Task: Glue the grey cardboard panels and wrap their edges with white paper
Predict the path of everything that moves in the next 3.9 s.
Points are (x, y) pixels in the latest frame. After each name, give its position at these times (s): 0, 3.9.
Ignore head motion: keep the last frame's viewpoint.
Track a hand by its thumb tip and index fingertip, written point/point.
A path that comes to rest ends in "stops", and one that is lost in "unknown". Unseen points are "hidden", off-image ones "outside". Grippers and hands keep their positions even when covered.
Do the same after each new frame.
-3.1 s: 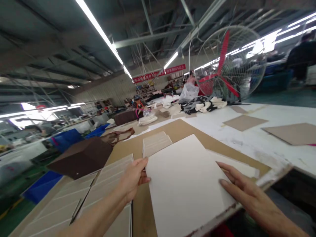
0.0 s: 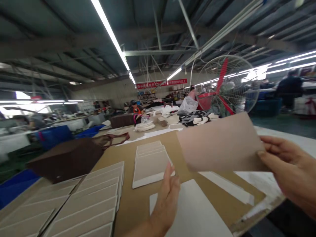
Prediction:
white paper sheet: (193, 211) (178, 191)
left hand: (174, 177)/(168, 166) (155, 222)/(157, 212)

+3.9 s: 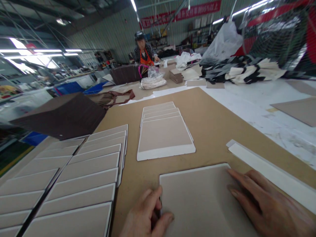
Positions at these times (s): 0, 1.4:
white paper sheet: (195, 170) outside
grey cardboard panel: (202, 204) (218, 211)
left hand: (164, 212)/(167, 196) outside/(180, 209)
right hand: (234, 189)/(227, 173) (234, 176)/(232, 171)

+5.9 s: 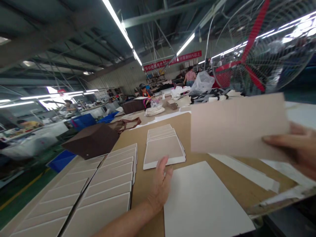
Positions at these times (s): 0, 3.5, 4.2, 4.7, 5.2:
white paper sheet: (200, 201) (187, 169) (206, 229) (186, 193) (172, 168)
grey cardboard panel: (237, 127) (189, 187) (195, 193) (179, 170) (166, 153)
left hand: (170, 168)/(169, 157) (166, 209)/(163, 178) (175, 222)/(184, 205) unknown
right hand: (261, 135)/(257, 124) (214, 183)/(203, 169) (229, 191)/(214, 179) unknown

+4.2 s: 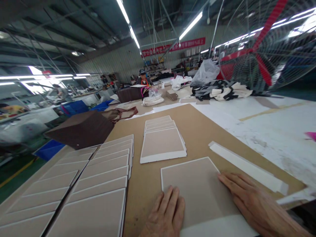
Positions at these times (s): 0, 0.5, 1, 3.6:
white paper sheet: (207, 227) (187, 191) (172, 164) (165, 168)
grey cardboard panel: (197, 191) (180, 167) (166, 148) (162, 152)

